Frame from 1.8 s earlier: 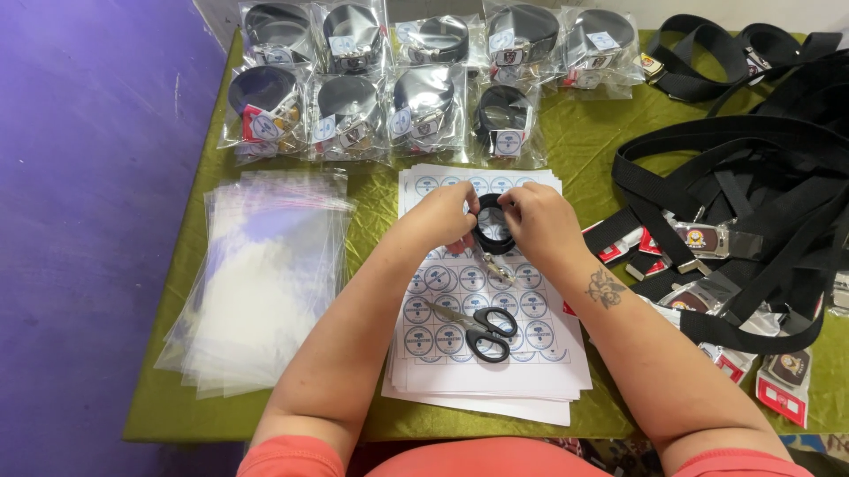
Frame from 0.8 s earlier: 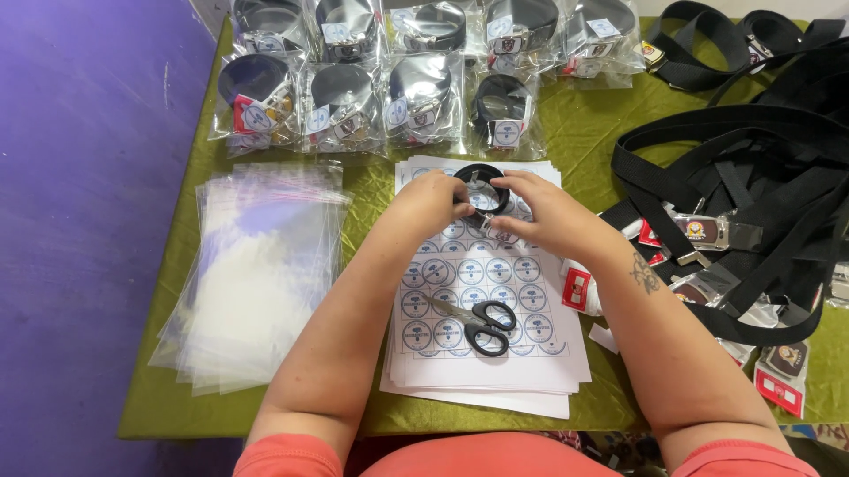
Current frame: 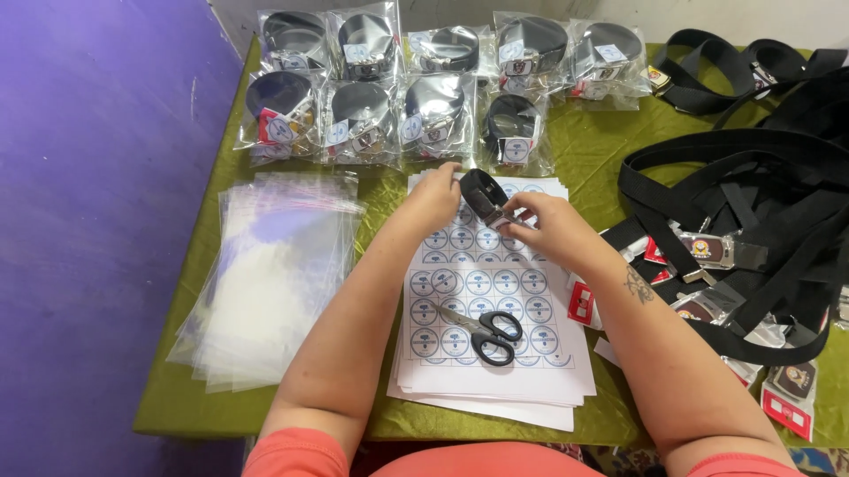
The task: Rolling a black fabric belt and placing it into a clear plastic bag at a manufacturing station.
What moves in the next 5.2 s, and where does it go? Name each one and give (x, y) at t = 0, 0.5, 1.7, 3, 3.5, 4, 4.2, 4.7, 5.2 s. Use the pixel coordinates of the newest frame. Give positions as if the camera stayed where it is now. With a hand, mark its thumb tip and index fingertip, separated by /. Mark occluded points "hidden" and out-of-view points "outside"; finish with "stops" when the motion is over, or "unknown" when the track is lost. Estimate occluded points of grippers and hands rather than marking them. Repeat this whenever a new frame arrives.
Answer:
rolled black fabric belt with metal buckle: (484, 197) (491, 176) (497, 186) (508, 224) (510, 224) (508, 221) (511, 221) (509, 219) (513, 214)
left hand: (459, 189)/(460, 168) (479, 178)/(476, 160) (498, 169)/(492, 171) (441, 269)/(439, 248) (475, 265)/(478, 238) (494, 250)/(494, 236) (493, 252)/(495, 232) (391, 232)/(367, 204) (342, 235)/(314, 212)
right hand: (506, 234)/(504, 217) (502, 203)/(497, 199) (511, 206)/(511, 174) (523, 267)/(512, 240) (511, 265)/(509, 239) (515, 259)/(511, 237) (514, 261)/(509, 239) (508, 264)/(504, 236) (512, 258)/(511, 231)

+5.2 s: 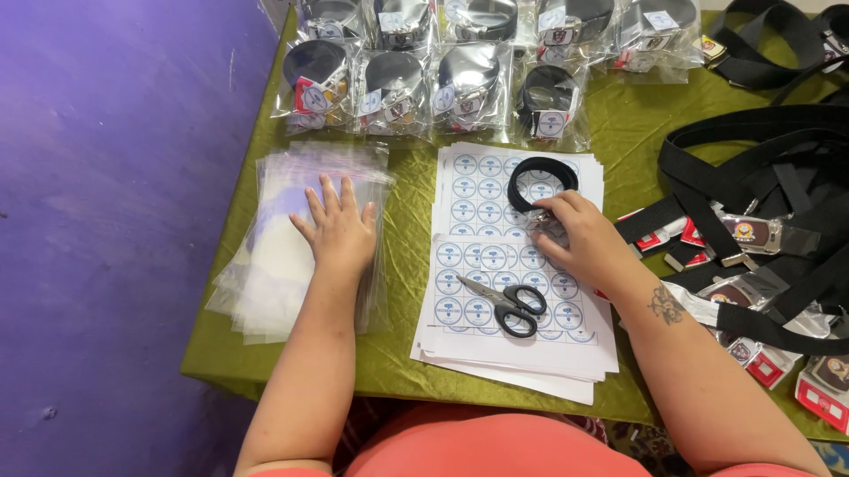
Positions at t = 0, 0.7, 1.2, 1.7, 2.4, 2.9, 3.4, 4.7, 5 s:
rolled black fabric belt with metal buckle: (543, 189) (545, 186) (546, 190) (548, 188) (532, 198) (532, 201) (527, 203) (528, 194) (521, 199)
clear plastic bag: (325, 238) (402, 181) (444, 225) (447, 203) (440, 189) (436, 189) (440, 183) (531, 115) (444, 97)
left hand: (370, 205)/(344, 182) (427, 214)/(441, 179) (496, 255)/(484, 213) (482, 240)/(487, 214) (465, 216)/(446, 200) (427, 213)/(425, 219) (416, 223)/(424, 216) (422, 168)/(415, 144) (391, 177)/(414, 136)
right hand: (539, 234)/(539, 207) (541, 227)/(543, 208) (548, 239)/(545, 203) (546, 229)/(544, 210) (535, 238)/(533, 219) (536, 240)/(533, 222) (532, 241)/(530, 224) (529, 235)/(528, 216) (524, 244)/(520, 225)

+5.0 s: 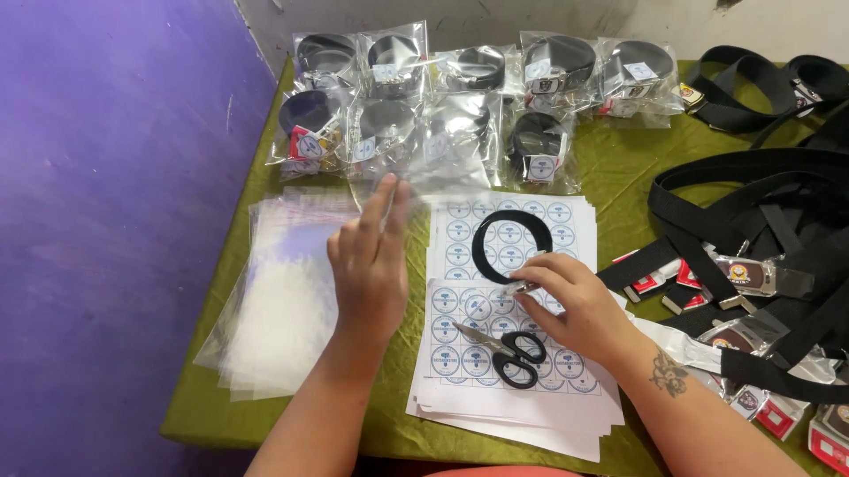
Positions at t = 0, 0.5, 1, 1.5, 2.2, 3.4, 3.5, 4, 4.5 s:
rolled black fabric belt with metal buckle: (512, 246) (489, 280) (514, 247) (518, 238) (513, 237) (500, 251) (499, 252) (492, 264) (503, 248)
clear plastic bag: (431, 159) (446, 175) (455, 210) (502, 188) (492, 198) (458, 208) (454, 205) (460, 214) (463, 206)
left hand: (381, 229)/(403, 191) (441, 259)/(467, 221) (477, 277)/(512, 260) (448, 242)/(420, 221) (487, 262)/(494, 265) (490, 271)/(468, 230) (487, 269)/(464, 227) (491, 273)/(472, 238) (502, 283)/(486, 239)
right hand: (517, 292)/(512, 273) (503, 322)/(497, 305) (510, 289)/(514, 267) (514, 280)/(515, 259) (517, 281)/(517, 259) (512, 297)/(507, 271) (511, 296)/(509, 275) (505, 310)/(507, 292) (515, 293)/(510, 269)

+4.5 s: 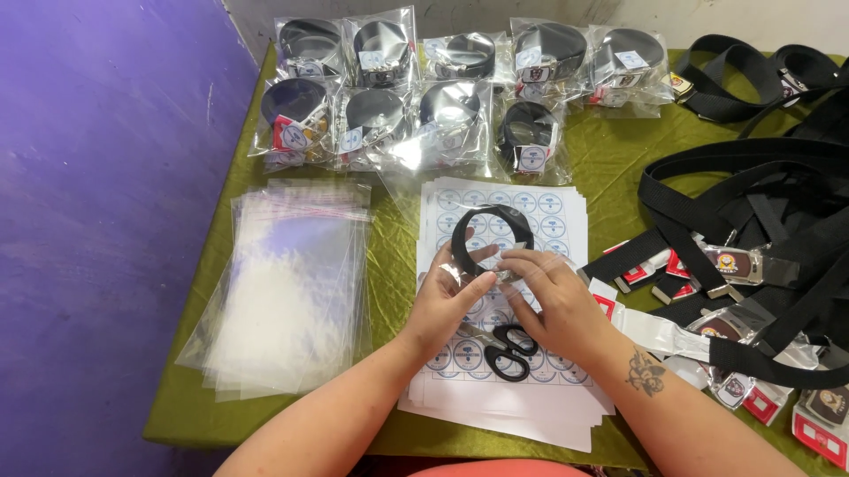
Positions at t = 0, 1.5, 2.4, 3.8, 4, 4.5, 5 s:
rolled black fabric belt with metal buckle: (492, 241) (492, 236) (487, 236) (494, 222) (482, 208) stops
clear plastic bag: (451, 199) (530, 297) (541, 307) (531, 269) (530, 251) (552, 217) (552, 217)
left hand: (491, 277)/(475, 232) (497, 285)/(488, 247) (470, 262)/(473, 233) (466, 265)/(469, 230) (464, 272)/(476, 232) (458, 262)/(455, 245) (465, 305)/(459, 275)
right hand: (505, 287)/(500, 263) (505, 285)/(499, 260) (501, 289)/(493, 253) (514, 270)/(506, 250) (526, 258)/(513, 235) (694, 196)/(689, 185) (516, 351)/(522, 335)

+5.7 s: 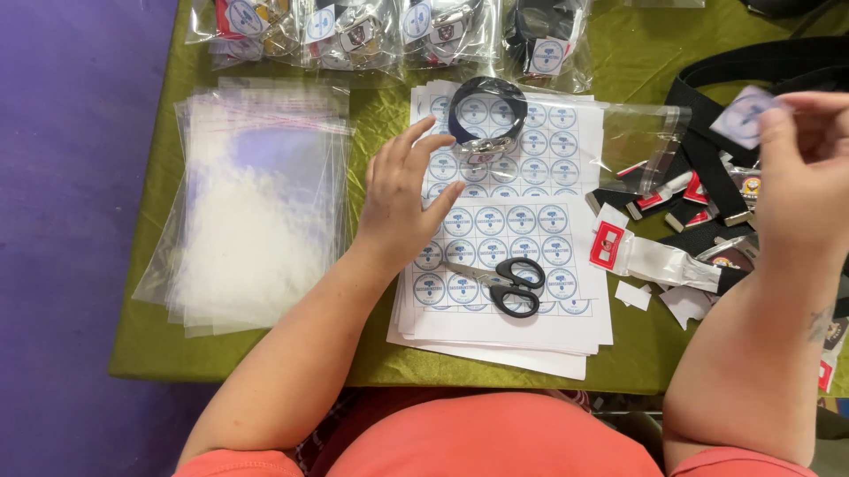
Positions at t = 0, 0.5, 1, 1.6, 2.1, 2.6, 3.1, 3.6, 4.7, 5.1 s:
rolled black fabric belt with metal buckle: (487, 115) (487, 115) (487, 115) (487, 115) (487, 115) (487, 115) (487, 115) (481, 138) (477, 144) (492, 155)
clear plastic bag: (568, 136) (556, 145) (554, 154) (554, 157) (553, 164) (554, 165) (552, 166) (555, 126) (545, 120) (531, 109)
small paper label with round blue logo: (747, 117) (586, 166) (487, 164) (468, 162) (456, 165) (453, 165) (452, 168) (492, 191) (497, 190) (542, 187)
left hand: (462, 185)/(453, 146) (454, 182)/(450, 148) (450, 183)/(449, 149) (448, 185)/(447, 149) (448, 185)/(446, 150) (445, 186)/(444, 150) (446, 187)/(452, 149) (493, 209)/(491, 173) (498, 87)/(494, 84) (451, 91)/(454, 98)
right hand: (765, 119)/(769, 111) (605, 169)/(604, 163) (513, 163)/(502, 158) (489, 164)/(486, 154) (480, 178)/(471, 169) (476, 166)/(467, 151) (491, 159)/(481, 151) (724, 127)/(729, 117) (561, 159)/(552, 168) (589, 122)/(587, 130)

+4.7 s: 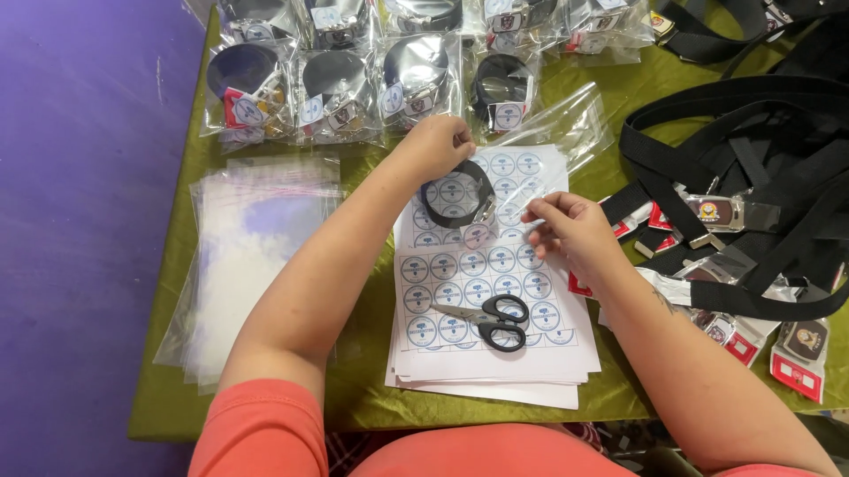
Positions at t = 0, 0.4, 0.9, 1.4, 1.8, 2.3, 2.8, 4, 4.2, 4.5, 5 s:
rolled black fabric belt with metal buckle: (458, 195) (470, 205) (459, 240) (459, 239) (462, 244) (463, 244) (459, 223) (462, 215) (461, 196) (436, 189) (467, 198)
clear plastic bag: (515, 170) (498, 163) (466, 199) (464, 198) (463, 190) (464, 191) (465, 203) (474, 200) (469, 183) (437, 180) (466, 198)
small paper label with round blue logo: (479, 235) (516, 229) (507, 251) (509, 249) (510, 251) (516, 249) (507, 229) (517, 240) (508, 230) (459, 241) (510, 236)
left hand: (470, 145)/(468, 143) (427, 154)/(431, 159) (404, 201)/(407, 207) (412, 199)/(412, 195) (410, 193)/(411, 197) (410, 195)/(410, 196) (401, 191)/(400, 192) (415, 195)/(430, 196) (430, 208)/(426, 191) (393, 182)/(402, 181) (426, 200)/(425, 192)
right hand: (531, 202)/(526, 210) (549, 170)/(549, 177) (519, 184)/(519, 188) (515, 185)/(520, 188) (519, 184)/(522, 187) (522, 185)/(537, 177) (538, 181)/(540, 167) (552, 176)/(554, 175) (556, 176)/(558, 173) (531, 193)/(521, 184) (496, 215)/(492, 192)

